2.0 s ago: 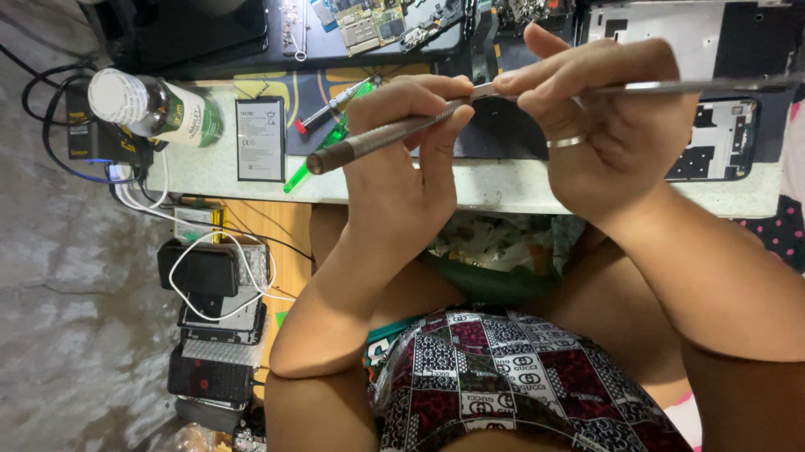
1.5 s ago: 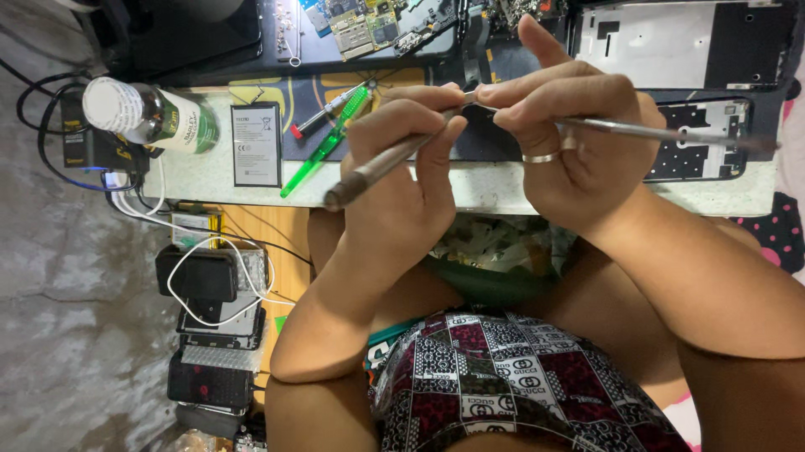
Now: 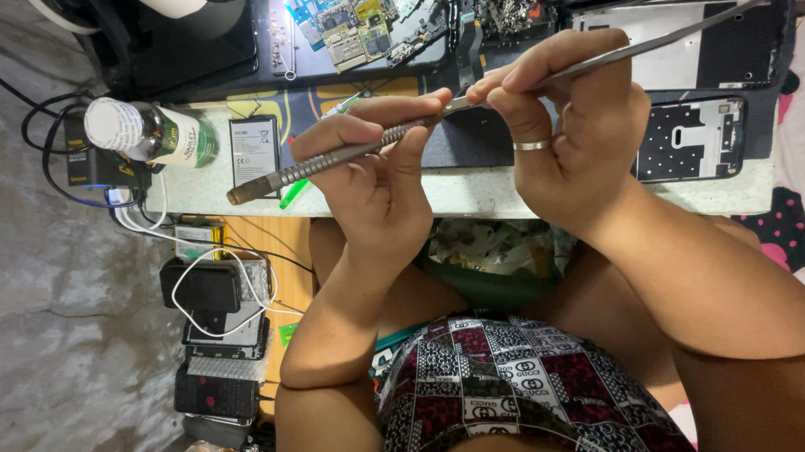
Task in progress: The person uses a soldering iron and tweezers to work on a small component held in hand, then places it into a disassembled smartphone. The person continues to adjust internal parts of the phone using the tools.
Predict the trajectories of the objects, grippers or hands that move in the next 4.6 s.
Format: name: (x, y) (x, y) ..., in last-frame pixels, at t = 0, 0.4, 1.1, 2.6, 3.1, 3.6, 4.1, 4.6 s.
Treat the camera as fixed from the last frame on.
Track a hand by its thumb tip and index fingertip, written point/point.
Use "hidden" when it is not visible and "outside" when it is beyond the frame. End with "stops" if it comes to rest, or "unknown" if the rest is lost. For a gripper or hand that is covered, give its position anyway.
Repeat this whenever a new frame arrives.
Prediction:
ribbed metal pen-shaped tool: (337, 157) (315, 152) (305, 159) (328, 187) (330, 183) (337, 184) (339, 184) (322, 188)
curved metal tweezers: (604, 59) (601, 57) (610, 85) (598, 75) stops
left hand: (422, 131)/(371, 137) (407, 126)/(352, 129) (370, 133)/(345, 132) (406, 155)/(379, 152) (415, 156)/(388, 148) (423, 156)/(397, 148) (421, 157)/(396, 150) (392, 142)/(365, 135)
right hand: (498, 77)/(527, 79) (497, 79)/(529, 76) (500, 99)/(528, 90) stops

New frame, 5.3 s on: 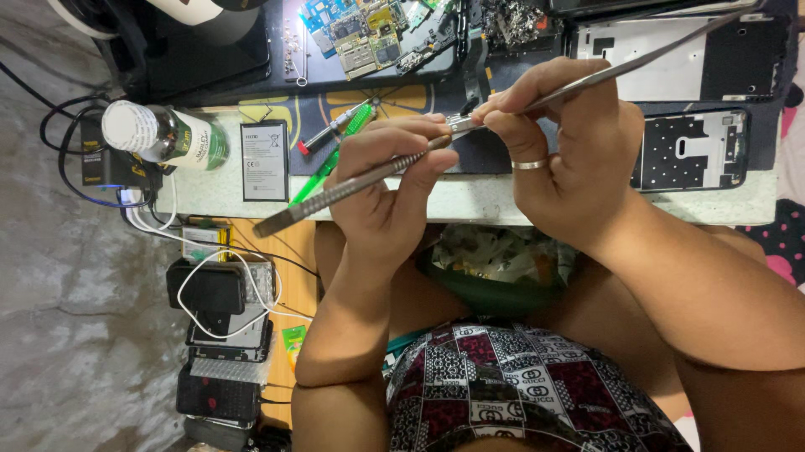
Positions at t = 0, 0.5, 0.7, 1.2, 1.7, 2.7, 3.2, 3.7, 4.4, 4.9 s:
ribbed metal pen-shaped tool: (355, 186) (368, 192) (367, 193) (367, 199) (322, 199) (366, 202) (448, 250) (480, 164) (450, 163) (363, 173)
curved metal tweezers: (594, 79) (590, 77) (591, 76) (589, 76) (586, 75) (569, 73) (566, 73) (584, 76) (578, 76) (576, 75)
left hand: (448, 154)/(411, 141) (460, 155)/(425, 142) (460, 156)/(426, 143) (457, 156)/(423, 145) (404, 152)/(376, 150) (447, 160)/(400, 157) (472, 170)/(450, 190) (453, 146)/(467, 133) (461, 140)/(449, 135) (441, 145)/(418, 140)

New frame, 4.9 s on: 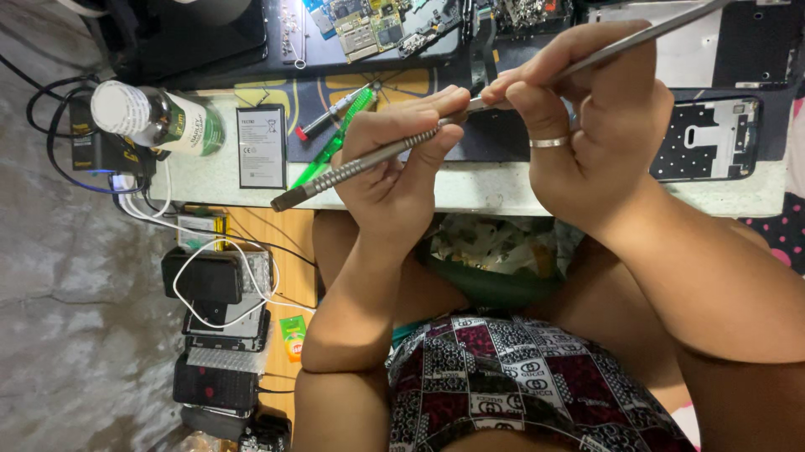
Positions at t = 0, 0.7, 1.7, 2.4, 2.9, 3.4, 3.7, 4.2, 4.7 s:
ribbed metal pen-shaped tool: (371, 158) (344, 148) (378, 6) (382, 16) (503, 67) (498, 73) (482, 71) (474, 71) (473, 72)
curved metal tweezers: (604, 54) (593, 50) outside outside outside outside outside outside outside
left hand: (454, 129)/(429, 123) (418, 125)/(394, 124) outside outside (566, 4)/outside (569, 23)/(498, 18) (559, 28)/(496, 35) (548, 24)/(488, 37) (544, 21)/(487, 35)
right hand: (522, 73)/(552, 65) (533, 66)/(561, 57) outside outside outside outside outside outside outside

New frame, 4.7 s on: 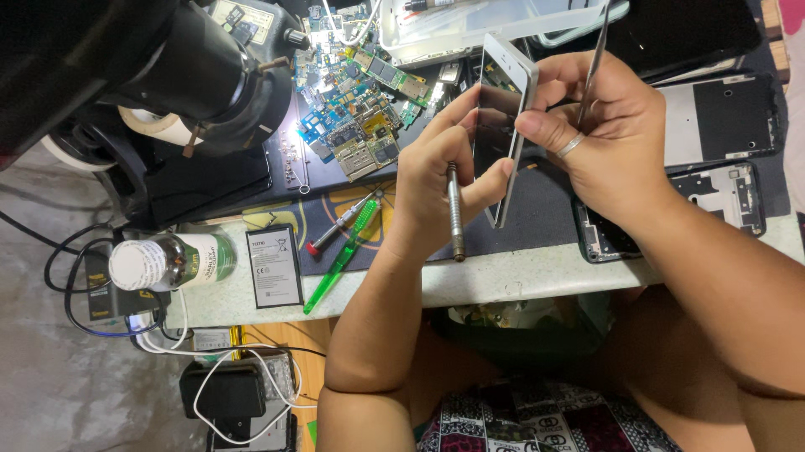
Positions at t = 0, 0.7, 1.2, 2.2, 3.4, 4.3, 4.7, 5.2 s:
ribbed metal pen-shaped tool: (454, 207) (447, 204) (442, 200) (420, 200) (418, 214) (455, 231) (477, 247) (485, 250)
curved metal tweezers: (595, 65) (590, 73) (576, 80) (625, 47) hidden (672, 150) (678, 165) (686, 143)
white disassembled smartphone: (504, 126) (498, 129) (495, 134) (490, 137) (477, 128) (495, 120) (512, 129) (515, 133)
left hand: (507, 163)/(461, 177) (507, 160)/(459, 177) (499, 158)/(454, 177) (489, 160)/(447, 178) (479, 161)/(436, 175) (507, 174)/(456, 185) (522, 190)/(461, 199) (528, 186)/(464, 202)
right hand: (523, 122)/(536, 91) (519, 128)/(532, 100) (510, 130)/(519, 108) (610, 58)/(569, 65) outside/(750, 38) (618, 147)/(632, 131) (600, 156)/(621, 138) (608, 143)/(629, 127)

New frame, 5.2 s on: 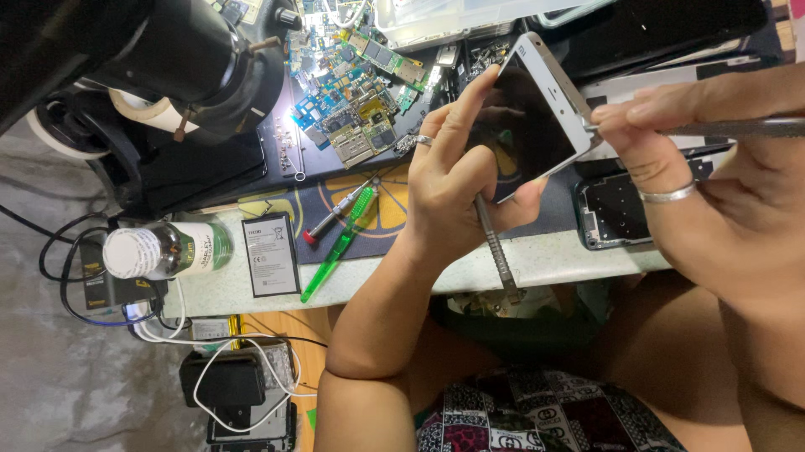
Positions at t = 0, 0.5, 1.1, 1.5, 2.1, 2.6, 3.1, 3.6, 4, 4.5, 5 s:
ribbed metal pen-shaped tool: (494, 241) (501, 237) (499, 238) (414, 206) (381, 192) (372, 186) (385, 189) (428, 244) (497, 233) (508, 239) (522, 259)
curved metal tweezers: (717, 128) (711, 115) (711, 147) (614, 144) (534, 142) (513, 159) (529, 134) hidden hidden hidden hidden
white disassembled smartphone: (528, 118) (525, 116) (529, 116) (499, 127) (472, 119) (470, 119) (475, 111) (592, 66) (563, 78) (556, 83) (545, 94)
left hand: (540, 174)/(473, 191) (548, 171)/(482, 189) (550, 177)/(486, 189) (495, 168)/(461, 177) (449, 156)/(438, 173) (437, 161)/(442, 163) (459, 148)/(433, 169) (472, 176)/(467, 172) (548, 170)/(519, 133) (530, 152)/(522, 123) (504, 160)/(511, 145)
right hand: (630, 129)/(655, 111) (626, 114)/(648, 105) (610, 131)/(637, 120) (694, 71)/(684, 78) (492, 232)/(522, 109) (476, 218)/(503, 120) (480, 202)/(510, 98) (669, 31)/(561, 70) (630, 47)/(527, 68) (618, 55)/(525, 78) (608, 77)/(537, 46)

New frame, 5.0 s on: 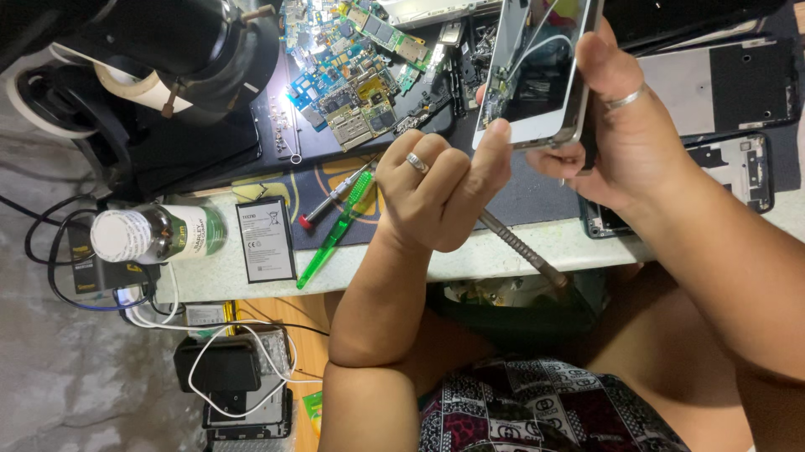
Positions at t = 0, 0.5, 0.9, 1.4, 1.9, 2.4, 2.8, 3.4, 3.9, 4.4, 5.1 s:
ribbed metal pen-shaped tool: (513, 241) (505, 241) (471, 214) (423, 114) (424, 116) (462, 123) (462, 127) (481, 145) (448, 205) (448, 210) (456, 210)
curved metal tweezers: hidden hidden hidden hidden (570, 98) (576, 105) (535, 66) (610, 62) (663, 59) (556, 97) (536, 96)
white disassembled smartphone: (538, 65) (538, 69) (565, 57) (552, 56) (540, 71) (532, 82) (499, 86) (549, 64) (483, 143) (485, 150) (489, 151)
left hand: (497, 138)/(503, 120) (483, 136)/(482, 123) (517, 151)/(495, 111) (516, 158)/(476, 57) (507, 180)/(472, 44) (516, 181)/(493, 59) (518, 186)/(480, 68) (485, 123)/(446, 44) (411, 154)/(439, 126) (400, 161)/(449, 134) (402, 162)/(454, 134)
right hand: (604, 43)/(531, 14) (600, 65)/(531, 34) (585, 68)/outside (517, 127)/outside (509, 170)/(571, 9) (520, 183)/(547, 33) (518, 190)/(518, 64) (682, 38)/(685, 48) (710, 3)/(679, 51) (589, 83)/(576, 71) (555, 67)/(543, 91)

